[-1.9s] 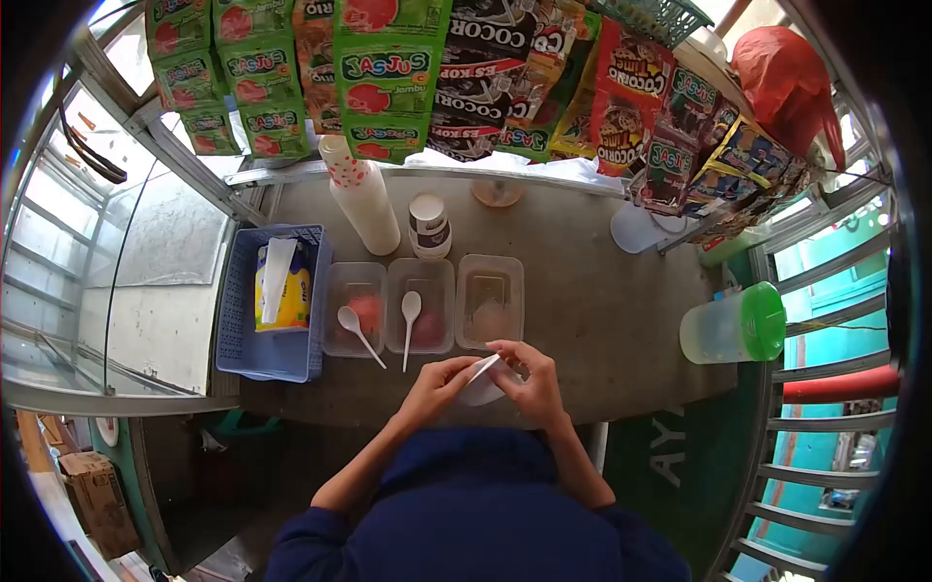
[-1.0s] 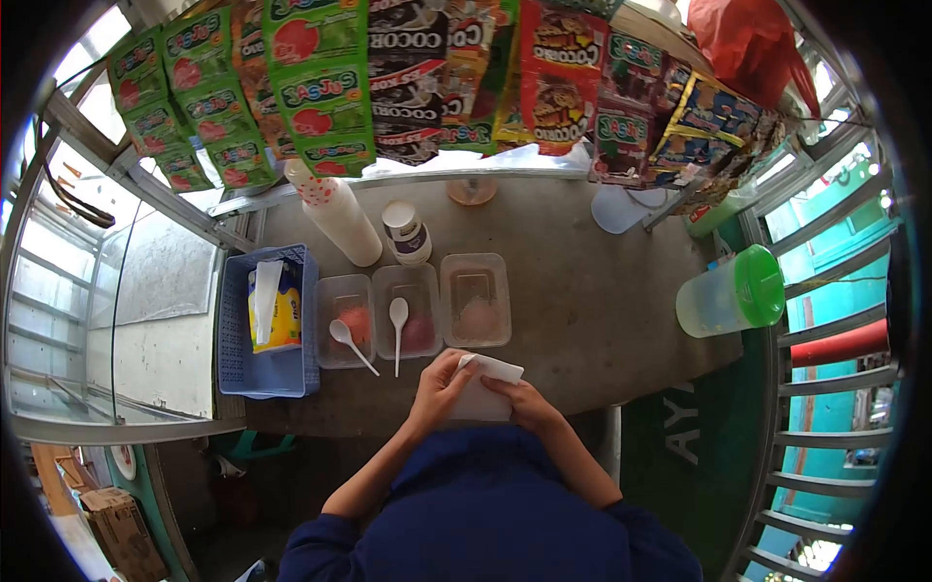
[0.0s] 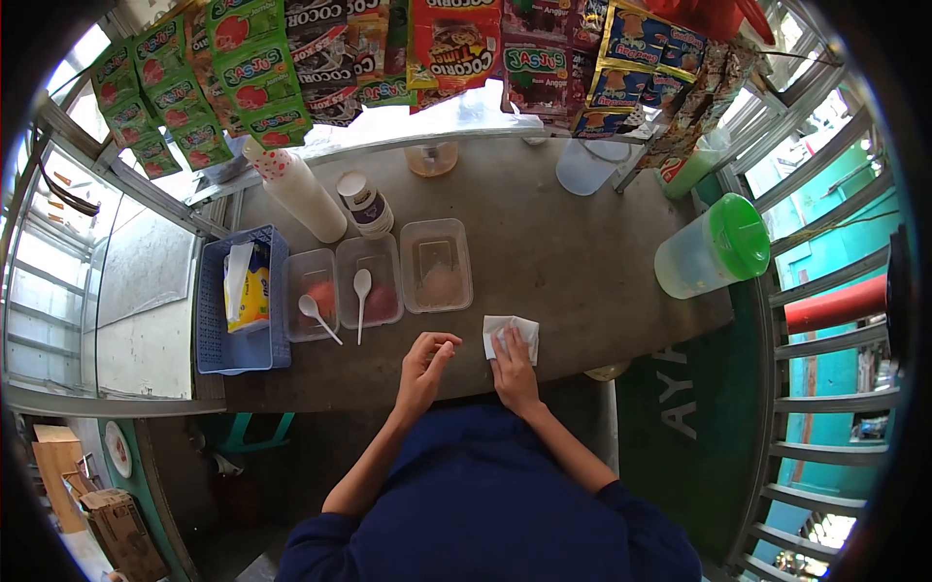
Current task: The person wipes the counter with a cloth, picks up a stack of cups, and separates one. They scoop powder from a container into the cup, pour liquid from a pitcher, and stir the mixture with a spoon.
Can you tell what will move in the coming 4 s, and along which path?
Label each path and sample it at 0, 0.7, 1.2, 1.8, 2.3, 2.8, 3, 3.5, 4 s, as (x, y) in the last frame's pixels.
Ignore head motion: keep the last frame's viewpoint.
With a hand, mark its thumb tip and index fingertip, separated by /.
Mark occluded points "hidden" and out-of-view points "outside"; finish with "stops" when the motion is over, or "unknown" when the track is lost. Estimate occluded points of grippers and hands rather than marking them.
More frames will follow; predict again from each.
white tissue cloth: (511, 336) (563, 312) (507, 339) (522, 378) (575, 344) (530, 358) (577, 342) (492, 313) (458, 310)
left hand: (450, 344)/(459, 343) (422, 339)/(432, 336) (391, 336)/(402, 335) (378, 337)/(388, 333) (385, 332)/(395, 329) (384, 326)/(394, 325) (379, 322)/(390, 320) (323, 336)/(333, 331) (323, 359)/(329, 352)
right hand: (496, 360)/(498, 335) (550, 331)/(554, 315) (516, 353)/(515, 351) (496, 405)/(491, 403) (554, 359)/(562, 339) (536, 372)/(530, 359) (579, 340)/(584, 326) (488, 332)/(483, 319) (455, 338)/(442, 318)

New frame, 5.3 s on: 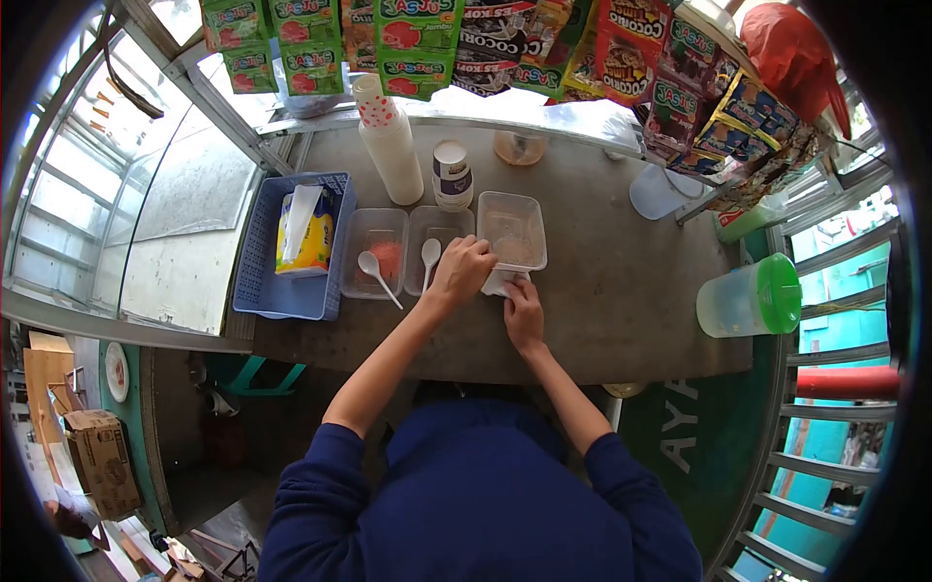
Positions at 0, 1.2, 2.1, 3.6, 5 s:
white tissue cloth: (502, 282) (453, 358) (544, 340) (440, 321) (409, 356)
left hand: (489, 265)/(488, 266) (490, 287)/(489, 289) (388, 328)/(386, 323) (399, 293)/(402, 286) (395, 294)/(397, 289)
right hand: (508, 301)/(504, 284) (473, 366)/(458, 355) (546, 360)/(546, 340) (435, 342)/(435, 318) (426, 351)/(419, 341)

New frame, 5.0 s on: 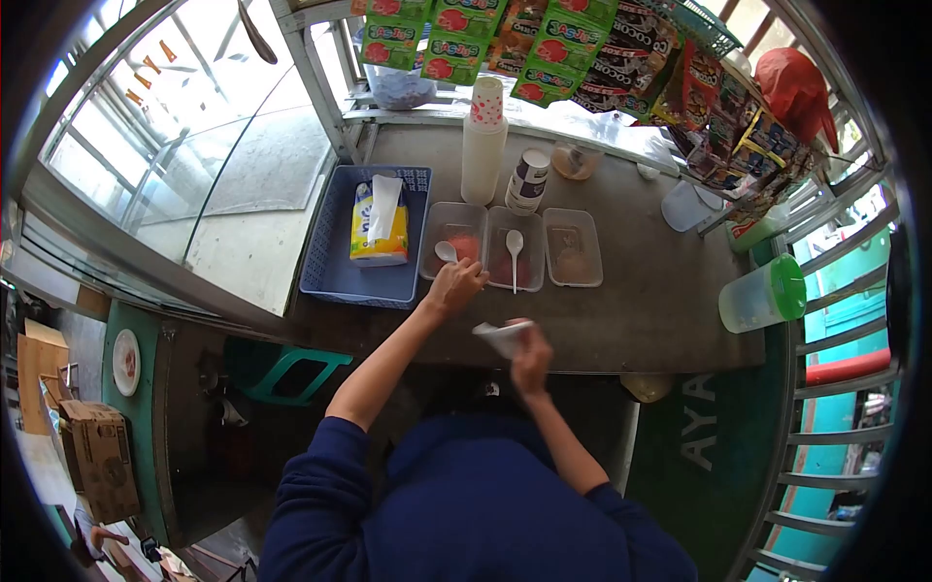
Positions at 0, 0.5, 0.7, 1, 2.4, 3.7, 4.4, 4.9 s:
white tissue cloth: (502, 338) (456, 372) (569, 333) (453, 400) (429, 326) (374, 349) (403, 389) (440, 366)
left hand: (479, 283)/(481, 279) (480, 286)/(481, 281) (479, 287)/(479, 282) (479, 288)/(478, 284) (316, 374)/(315, 368) (359, 360)/(367, 354) (391, 383)/(400, 370) (432, 362)/(434, 354)
right hand: (521, 331)/(512, 324) (472, 363)/(460, 355) (557, 347)/(558, 335) (475, 388)/(465, 379) (437, 348)/(421, 333) (390, 343)/(379, 331) (415, 385)/(405, 375) (450, 366)/(453, 347)

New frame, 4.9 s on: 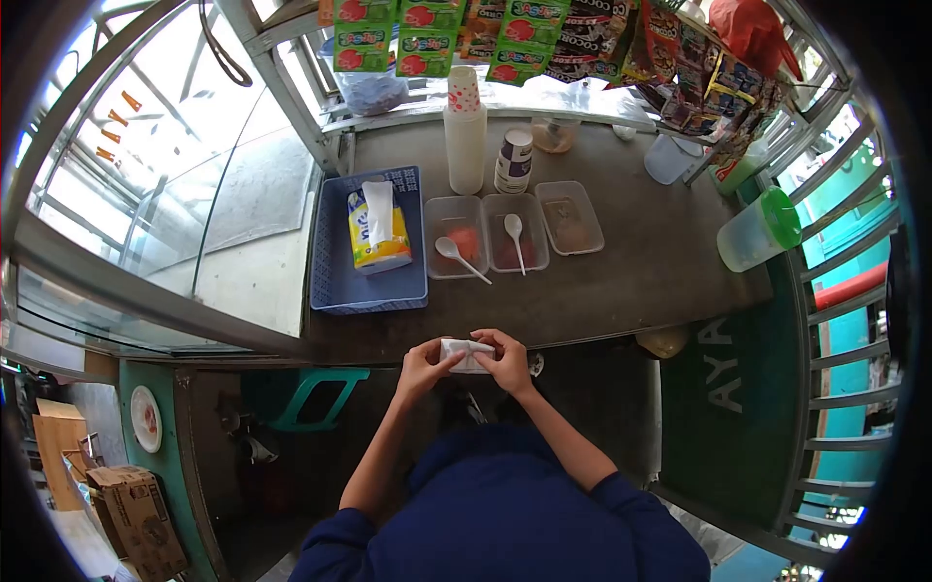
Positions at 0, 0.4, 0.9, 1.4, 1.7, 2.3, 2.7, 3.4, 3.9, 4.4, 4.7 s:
white tissue cloth: (466, 355) (499, 325) (471, 306) (478, 299) stops
stack of purple and white paper cups: (514, 162) (514, 162) (514, 162) (514, 162) (514, 162) (546, 158) (518, 165) (564, 158) (606, 191) (615, 197) (617, 198)
left hand: (457, 353)/(457, 345) (479, 325)/(478, 328) (454, 310)/(443, 298) (542, 223)/(538, 221) (552, 232)/(548, 232) (531, 195)/(517, 183) (509, 177)/(489, 169) (549, 153)/(520, 140) (617, 189)/(581, 153) (618, 197)/(593, 162) (613, 199)/(593, 166)
right hand: (475, 354)/(474, 334) (516, 324)/(517, 305) (638, 269)/(631, 290) (572, 196)/(578, 164) (514, 165)/(516, 124) (567, 151)/(580, 128) (536, 157)/(547, 132) (598, 154)/(600, 142) (642, 197)/(642, 177) (654, 199)/(651, 182) (656, 200)/(653, 182)

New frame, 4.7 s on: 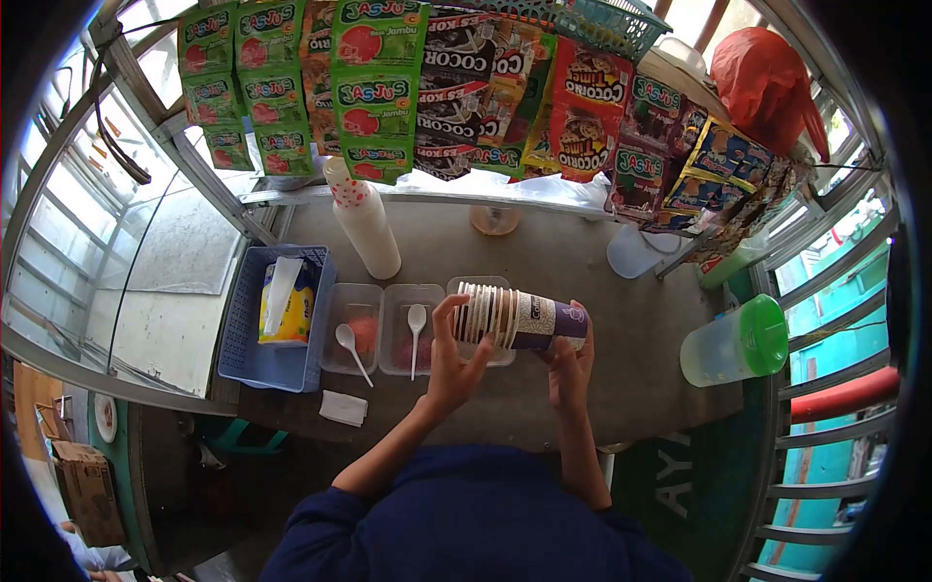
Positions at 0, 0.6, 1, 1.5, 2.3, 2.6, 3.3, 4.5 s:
stack of purple and white paper cups: (520, 320) (522, 322) (523, 322) (524, 323) (526, 325) (532, 334) (531, 326) (568, 331)
single purple and white paper cup: hidden hidden hidden hidden hidden (519, 337) (474, 333) (461, 334)
left hand: (489, 337)/(465, 296) (484, 338)/(468, 298) (478, 339)/(467, 298) (473, 340)/(468, 300) (473, 342)/(466, 295) (527, 393)/(535, 351) (496, 367)/(494, 359) (424, 327)/(440, 322)
right hand: (559, 336)/(574, 303) (562, 338)/(576, 303) (562, 338)/(576, 304) (564, 337)/(577, 303) (567, 337)/(574, 305) (577, 332)/(540, 314) (585, 332)/(560, 305) (568, 343)/(593, 313)

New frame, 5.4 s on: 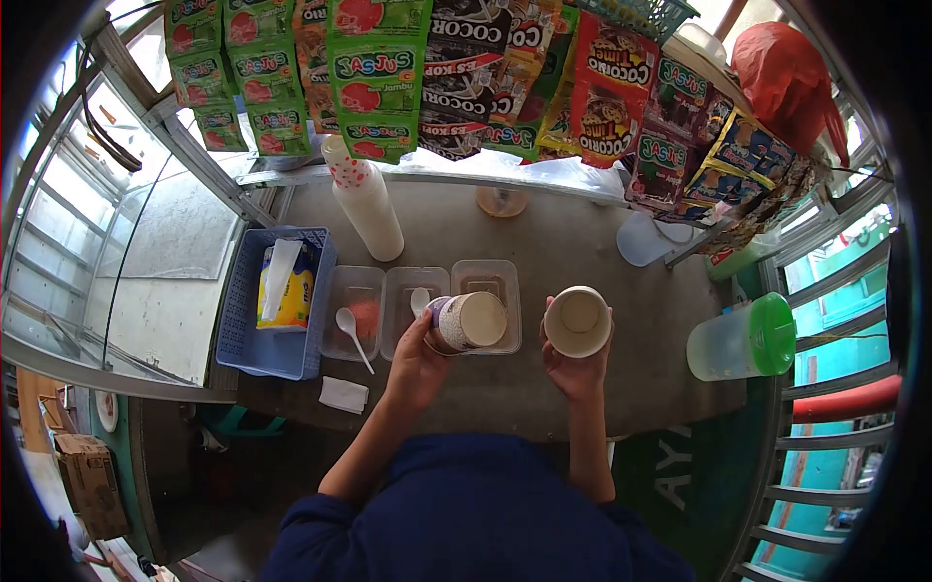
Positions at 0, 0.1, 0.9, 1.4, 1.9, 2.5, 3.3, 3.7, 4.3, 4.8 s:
stack of purple and white paper cups: (578, 320) (573, 319) (446, 221) (431, 237) stops
single purple and white paper cup: (466, 322) (467, 321) (387, 304) (421, 308) (519, 394) (447, 417) (340, 396) (333, 372) (340, 352) (336, 352)
white plastic spoon: (419, 303) (419, 303) (419, 303) (419, 303) (419, 303) (419, 303) (419, 303) (419, 303) (415, 317) (419, 324)
left hand: (423, 311)/(446, 303) (423, 311)/(448, 304) (353, 313)/(369, 295) (416, 328)/(408, 323) (500, 414)/(470, 345) (468, 447)/(433, 382) (363, 423)/(327, 371) (355, 402)/(318, 347) (359, 384)/(329, 326) (355, 382)/(323, 326)
right hand: (610, 313)/(564, 298) (610, 309)/(564, 294) (433, 226)/(468, 197) (451, 273)/(477, 225) (513, 411)/(503, 353) (474, 409)/(467, 359) (391, 387)/(392, 361) (413, 358)/(419, 338) (408, 347)/(412, 344) (419, 340)/(422, 334)

